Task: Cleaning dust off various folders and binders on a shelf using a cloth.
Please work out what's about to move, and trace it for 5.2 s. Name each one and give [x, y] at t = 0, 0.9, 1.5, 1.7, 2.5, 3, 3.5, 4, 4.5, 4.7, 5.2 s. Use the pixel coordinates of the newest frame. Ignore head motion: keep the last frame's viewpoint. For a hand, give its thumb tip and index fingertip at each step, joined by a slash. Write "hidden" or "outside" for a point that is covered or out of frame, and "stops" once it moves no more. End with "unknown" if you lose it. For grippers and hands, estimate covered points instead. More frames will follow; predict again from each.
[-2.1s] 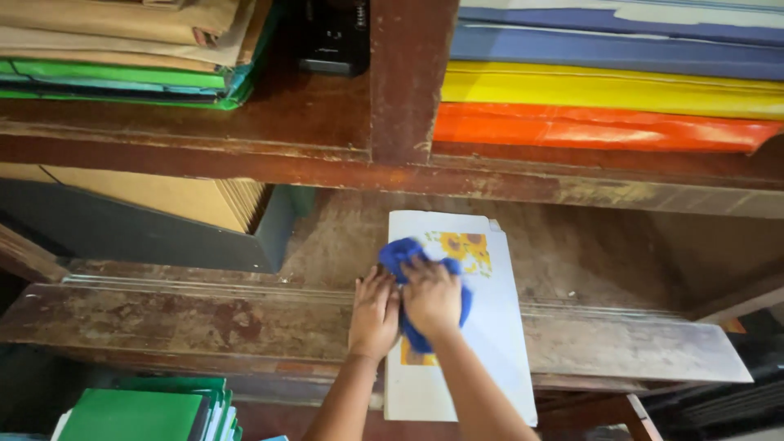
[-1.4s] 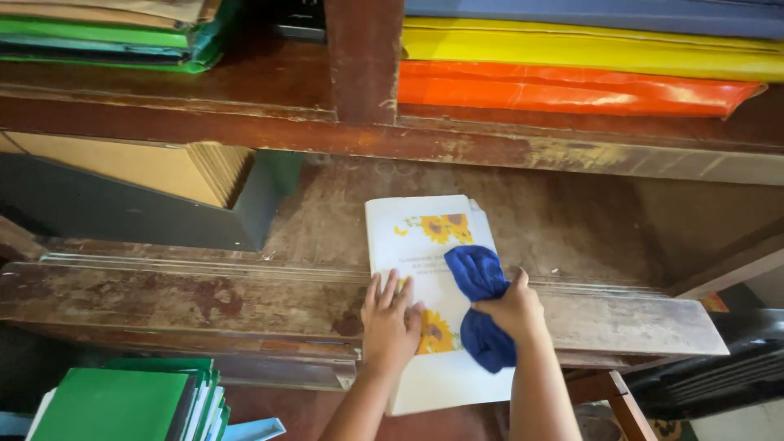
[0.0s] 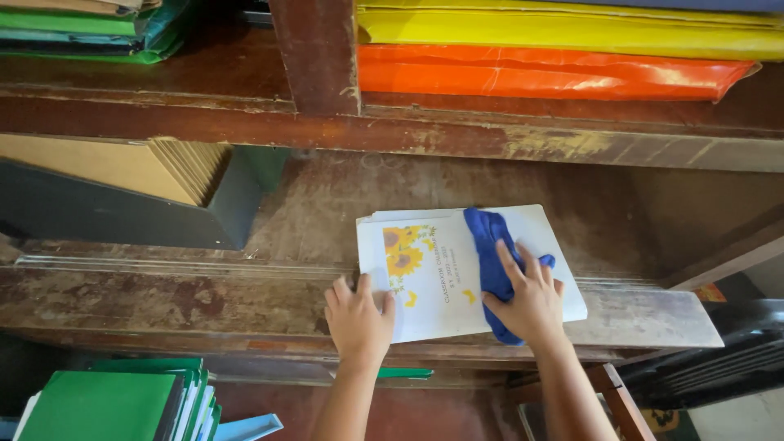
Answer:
white folder with sunflower print: [466, 272] [462, 269] [461, 272] [461, 271] [455, 275] [461, 272] [458, 275] [462, 273] [458, 264] [448, 259] [474, 247]
blue cloth: [501, 269] [434, 279] [516, 240] [509, 262] [562, 287] [537, 292] [626, 281] [671, 279] stops
left hand: [390, 297]/[368, 279] [358, 271]/[348, 247] [400, 284]/[404, 272] [398, 279]/[404, 273] [403, 300]/[396, 267] [429, 312]/[428, 287] [465, 347]/[463, 293] [468, 324]/[468, 302] [470, 305]/[464, 289] [470, 302]/[459, 288] [509, 325]/[489, 270]
right hand: [485, 297]/[500, 244] [444, 310]/[434, 284] [513, 246]/[509, 231] [502, 277]/[506, 262] [538, 291]/[533, 279] [498, 302]/[492, 283] [579, 283]/[585, 267] [537, 336]/[537, 317] [483, 282]/[497, 280] [477, 277]/[495, 279] [527, 237]/[529, 232]

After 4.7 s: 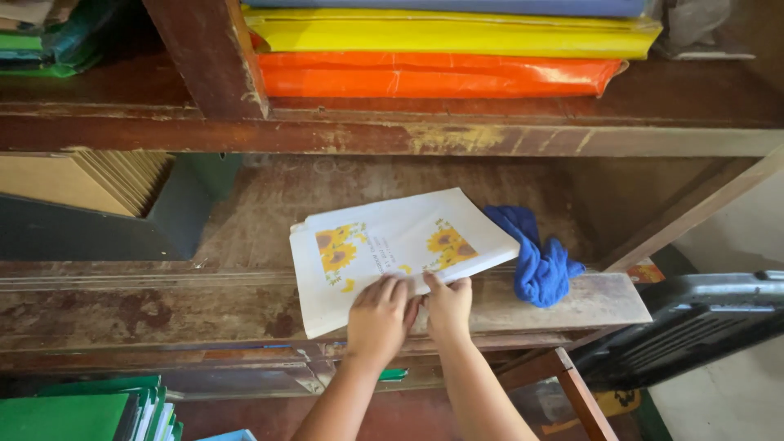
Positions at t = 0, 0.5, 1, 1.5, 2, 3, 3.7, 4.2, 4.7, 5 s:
white folder with sunflower print: [397, 254] [418, 240] [426, 261] [393, 254] [377, 223] [385, 265] [380, 264] [380, 265] [383, 263] [386, 264]
blue cloth: [539, 260] [539, 260] [539, 260] [539, 260] [539, 260] [522, 251] [337, 275] [398, 262] [375, 249] [434, 242]
left hand: [416, 294]/[405, 281] [450, 313]/[431, 261] [416, 235]/[447, 191] [382, 230]/[392, 222] [334, 258]/[350, 247] [396, 319]/[380, 282] [336, 275]/[326, 249] [355, 277]/[344, 245] [354, 272]/[347, 249] [359, 273]/[317, 244]
right hand: [427, 270]/[446, 271] [469, 229]/[472, 224] [442, 215]/[445, 202] [441, 272]/[463, 204] [449, 262]/[426, 234] [541, 257]/[545, 251] [334, 312]/[341, 288] [403, 298]/[404, 282] [380, 269]/[375, 233] [418, 250]/[435, 221]

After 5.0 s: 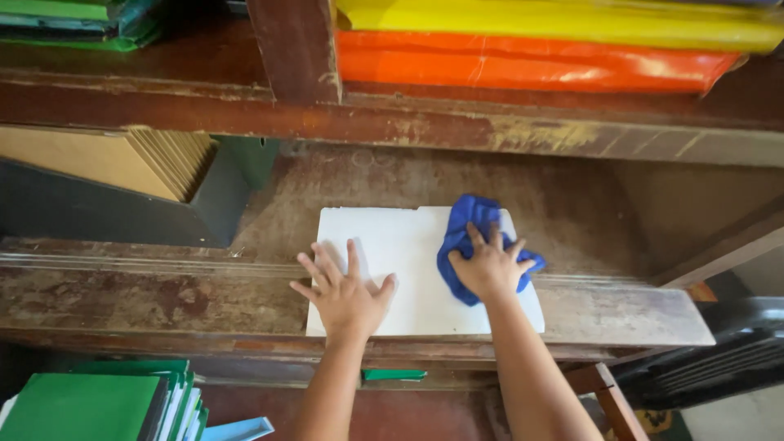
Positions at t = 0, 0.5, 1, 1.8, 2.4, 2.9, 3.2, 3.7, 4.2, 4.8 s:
white folder with sunflower print: [420, 268] [429, 291] [432, 292] [426, 293] [427, 292] [422, 297] [427, 292] [423, 295] [424, 297] [417, 302]
blue cloth: [483, 249] [501, 289] [448, 281] [472, 283] [483, 282] [386, 274] [470, 284] [381, 284] [376, 270] [389, 330]
left hand: [391, 276]/[349, 244] [402, 307]/[370, 271] [385, 299]/[381, 266] [387, 297]/[337, 266] [383, 292]/[339, 264] [361, 281]/[323, 262] [321, 280]/[318, 262] [288, 291]/[309, 265] [284, 293]/[310, 272] [296, 321]/[297, 296]
right hand: [453, 255]/[470, 226] [481, 290]/[504, 264] [433, 277]/[449, 266] [454, 279]/[481, 265] [461, 270]/[486, 254] [354, 278]/[352, 248] [452, 265]/[460, 248] [364, 269]/[379, 251] [361, 252]/[372, 228] [380, 306]/[389, 277]

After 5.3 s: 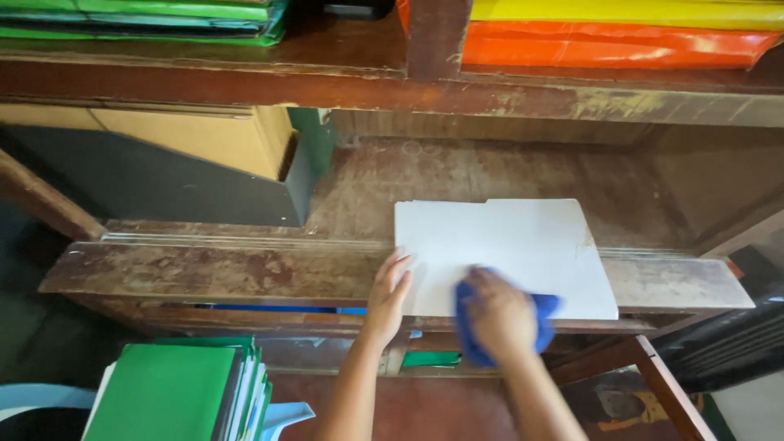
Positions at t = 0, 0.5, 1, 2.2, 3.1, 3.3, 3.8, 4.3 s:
blue cloth: [500, 317] [457, 279] [522, 230] [556, 243] [517, 241] [451, 238] [529, 243] [561, 273]
left hand: [410, 276]/[413, 259] [427, 245]/[414, 241] [425, 252]/[415, 231] [451, 241]/[442, 217] [447, 222]/[405, 205] [421, 225]/[392, 214] [466, 232]/[440, 212] [459, 234]/[429, 210]
right hand: [473, 302]/[472, 276] [419, 279]/[407, 255] [494, 215]/[500, 203] [515, 224]/[542, 200] [479, 226]/[493, 216] [419, 242]/[411, 217] [493, 227]/[504, 209] [522, 251]/[535, 237]

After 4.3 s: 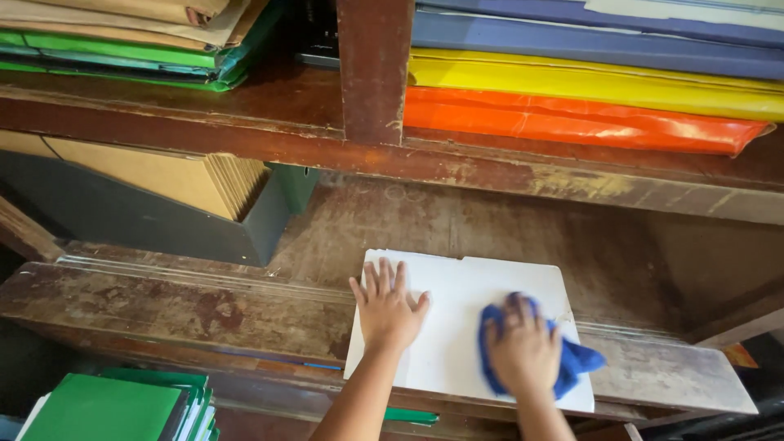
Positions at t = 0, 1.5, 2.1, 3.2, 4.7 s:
white folder with sunflower print: [466, 327] [455, 327] [460, 322] [472, 321] [474, 309]
blue cloth: [532, 350] [457, 344] [424, 294] [626, 336] [599, 326]
left hand: [426, 294]/[398, 263] [373, 303]/[364, 275] [376, 302]/[374, 265] [495, 416]/[484, 342] [431, 268]/[422, 259]
right hand: [492, 321]/[509, 305] [414, 318]/[428, 298] [385, 280]/[392, 260] [586, 316]/[601, 290] [530, 308]/[550, 280]

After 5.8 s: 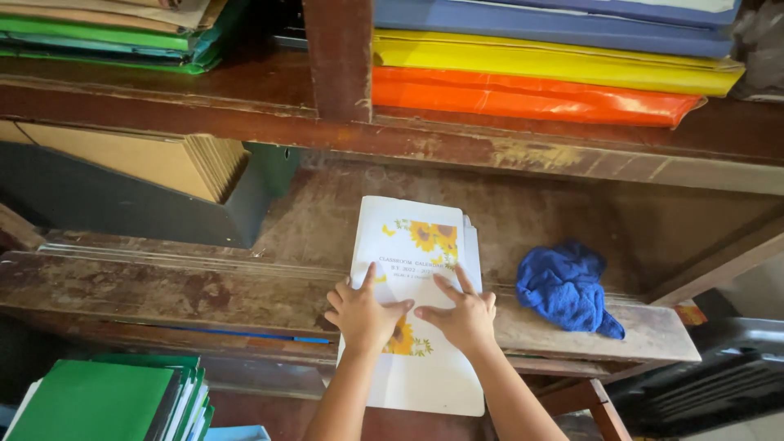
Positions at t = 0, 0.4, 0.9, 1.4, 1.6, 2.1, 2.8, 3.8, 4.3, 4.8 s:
white folder with sunflower print: [413, 300] [403, 317] [337, 384] outside outside outside outside outside outside outside
left hand: [415, 302]/[373, 268] [392, 318]/[364, 278] [314, 391]/[302, 328] outside/[170, 420] outside outside outside outside outside outside
right hand: [414, 313]/[436, 278] [405, 333]/[423, 297] [341, 397]/[378, 359] outside outside outside outside outside outside outside

